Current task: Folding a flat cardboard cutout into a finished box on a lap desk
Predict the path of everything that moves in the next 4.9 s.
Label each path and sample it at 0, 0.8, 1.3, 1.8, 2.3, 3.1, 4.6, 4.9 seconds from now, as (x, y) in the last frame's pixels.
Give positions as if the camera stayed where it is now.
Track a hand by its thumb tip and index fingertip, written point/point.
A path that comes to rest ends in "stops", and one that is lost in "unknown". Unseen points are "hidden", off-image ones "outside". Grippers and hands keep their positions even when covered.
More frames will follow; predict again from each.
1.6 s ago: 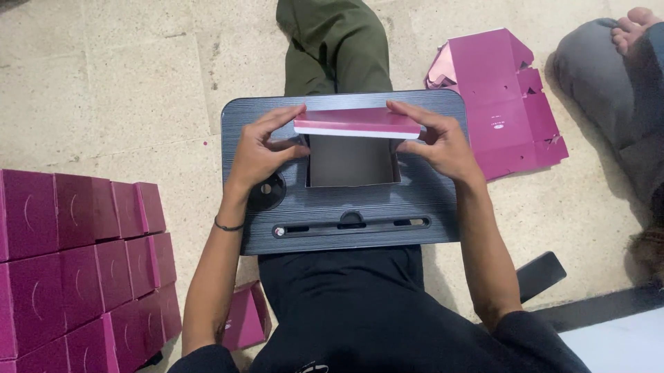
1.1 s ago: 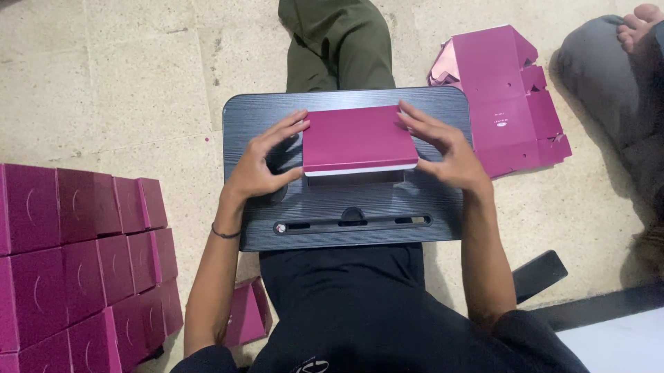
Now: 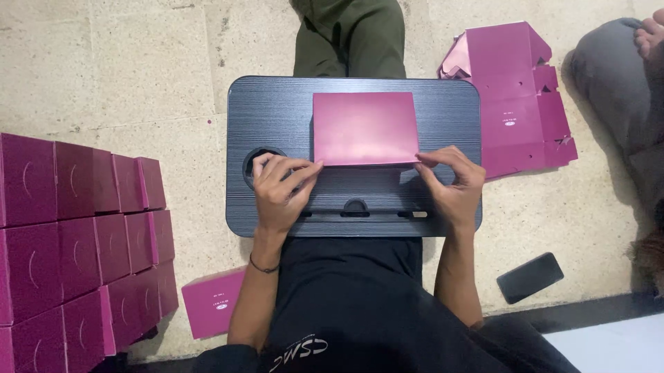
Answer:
assembled magenta box: (365, 130) (362, 131) (364, 148) (362, 165) (343, 168) (194, 261) (220, 307) (222, 307)
left hand: (317, 165)/(322, 167) (321, 174)/(322, 169) (322, 182)/(309, 187) (303, 200)/(288, 171) (286, 215)/(245, 163) (147, 271)/(146, 207) (169, 325)/(182, 287) (168, 318)/(188, 283)
right hand: (412, 160)/(417, 155) (410, 166)/(412, 169) (406, 167)/(420, 153) (394, 198)/(411, 170) (384, 213)/(393, 164) (309, 249)/(305, 233) (313, 236)/(309, 222) (314, 236)/(310, 222)

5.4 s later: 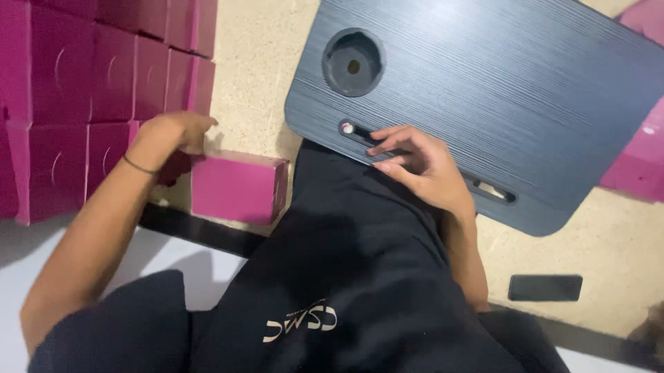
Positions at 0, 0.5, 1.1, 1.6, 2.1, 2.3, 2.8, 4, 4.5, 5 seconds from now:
assembled magenta box: (237, 186) (228, 186) (224, 186) (212, 153) (208, 163) (200, 151) (197, 153) (204, 142) stops
assembled magenta box: (282, 189) (284, 204) (276, 183) (266, 162) (253, 137) (234, 156) (250, 154) stops
left hand: (196, 163)/(212, 140) (288, 181)/(275, 165) (266, 135)/(260, 135) (277, 146)/(271, 146) (276, 158)/(267, 154) (267, 136)/(256, 138) (220, 119)/(216, 100) (257, 108)/(257, 112) (310, 124)/(302, 122) (326, 145)/(322, 132)
right hand: (380, 165)/(383, 150) (387, 165)/(389, 148) (386, 167)/(389, 149) (385, 166)/(387, 149) (384, 166)/(387, 148) (384, 166)/(387, 148) (383, 165)/(385, 148) (442, 191)/(446, 171) (553, 211)/(582, 212) (507, 199)/(533, 194)

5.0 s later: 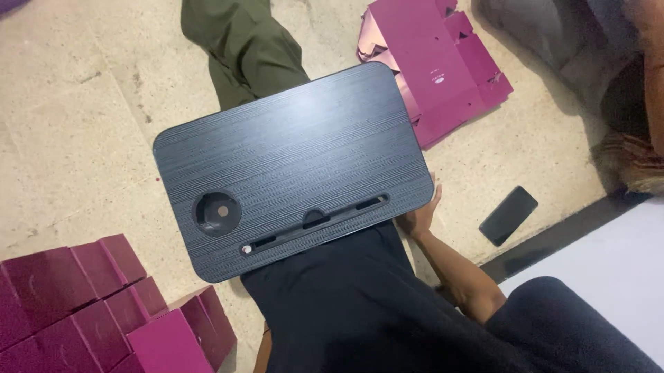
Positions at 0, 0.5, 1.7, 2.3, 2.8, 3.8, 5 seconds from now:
flat magenta and white cardboard cutout: (434, 64) (434, 64) (430, 67) (430, 65) (450, 62) (277, 192) (223, 204)
left hand: (261, 264)/(253, 257) (275, 272)/(265, 258) (187, 246)/(171, 229) (189, 245)/(181, 229) (190, 246)/(179, 234) (207, 250)/(196, 240) (316, 194)/(305, 165)
right hand: (402, 193)/(412, 176) (411, 190)/(414, 176) (426, 135)/(434, 146) (438, 131)/(444, 140) (483, 75)/(483, 87) (268, 272)/(250, 233) (327, 176)/(324, 169)

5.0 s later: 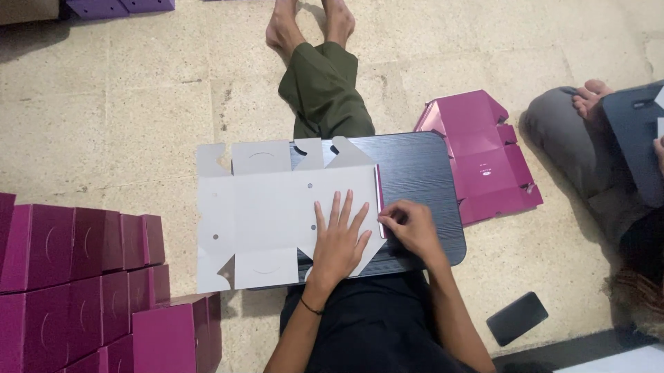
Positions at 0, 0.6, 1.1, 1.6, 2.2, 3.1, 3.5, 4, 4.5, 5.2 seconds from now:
flat magenta and white cardboard cutout: (288, 214) (288, 213) (286, 215) (286, 214) (287, 212) (286, 202) (283, 202) (284, 202) (288, 201) (303, 156)
left hand: (372, 231)/(369, 204) (373, 233)/(376, 208) (372, 233)/(386, 219) (371, 233)/(386, 220) (364, 228)/(384, 216) (355, 227)/(346, 196) (351, 221)/(345, 198) (379, 227)/(348, 198) (379, 224)/(347, 201) (345, 228)/(359, 205)
right hand: (380, 220)/(380, 212) (383, 193)/(378, 187) (380, 185)/(388, 179) (371, 161)/(381, 172) (386, 218)/(398, 230) (387, 227)/(390, 224) (381, 233)/(388, 224) (388, 229)/(391, 225) (387, 220)/(392, 212) (391, 185)/(392, 173)

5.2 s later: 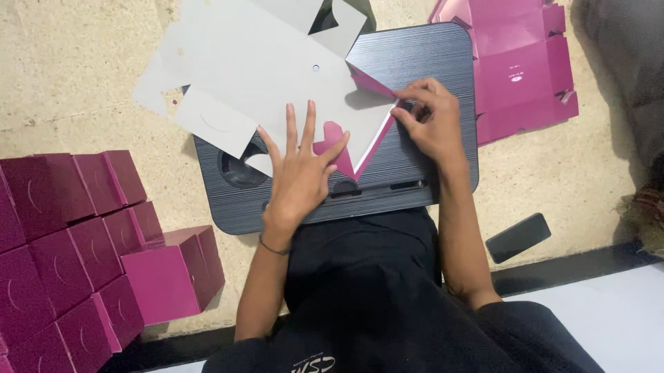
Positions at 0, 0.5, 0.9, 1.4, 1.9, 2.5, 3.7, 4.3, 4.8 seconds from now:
flat magenta and white cardboard cutout: (272, 75) (273, 69) (328, 64) (332, 64) (330, 66) (331, 66) (372, 81) (349, 103) (365, 128)
left hand: (333, 169)/(349, 140) (363, 161)/(339, 119) (364, 150)/(359, 116) stops
right hand: (392, 110)/(394, 93) (383, 124)/(384, 103) (369, 180)/(371, 169) (382, 103)/(397, 113) (382, 113)/(395, 122) (381, 148)/(393, 155) (439, 142)/(448, 144) (353, 181)/(334, 163) (377, 208)/(358, 183)

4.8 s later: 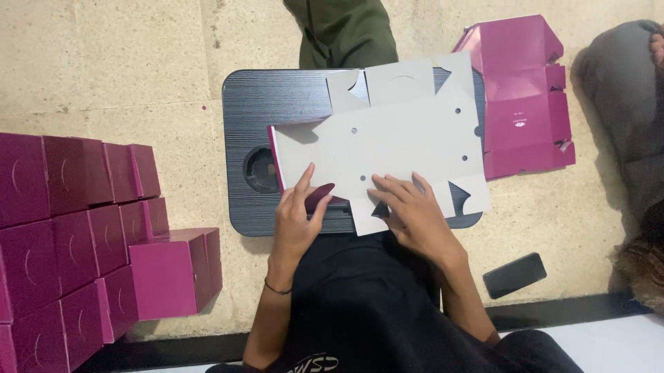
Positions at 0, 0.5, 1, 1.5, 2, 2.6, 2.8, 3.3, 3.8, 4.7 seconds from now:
flat magenta and white cardboard cutout: (384, 145) (381, 145) (379, 145) (380, 144) (356, 138) (335, 143) (335, 142) (331, 144) (330, 145) (318, 133)
left hand: (329, 196)/(311, 161) (343, 199)/(322, 158) (348, 193)/(324, 154) (343, 189)/(323, 146) (313, 182)/(282, 137) (301, 193)/(266, 155) (313, 187)/(312, 173) (338, 184)/(325, 155) (345, 191)/(326, 151) (329, 174)/(312, 133)
right hand: (386, 222)/(371, 196) (369, 190)/(376, 187) (356, 198)/(374, 182) (350, 194)/(373, 181) (372, 231)/(366, 191) (376, 189)/(393, 160) (375, 189)/(390, 171) (353, 198)/(373, 185) (349, 200)/(373, 188) (427, 184)/(417, 182)

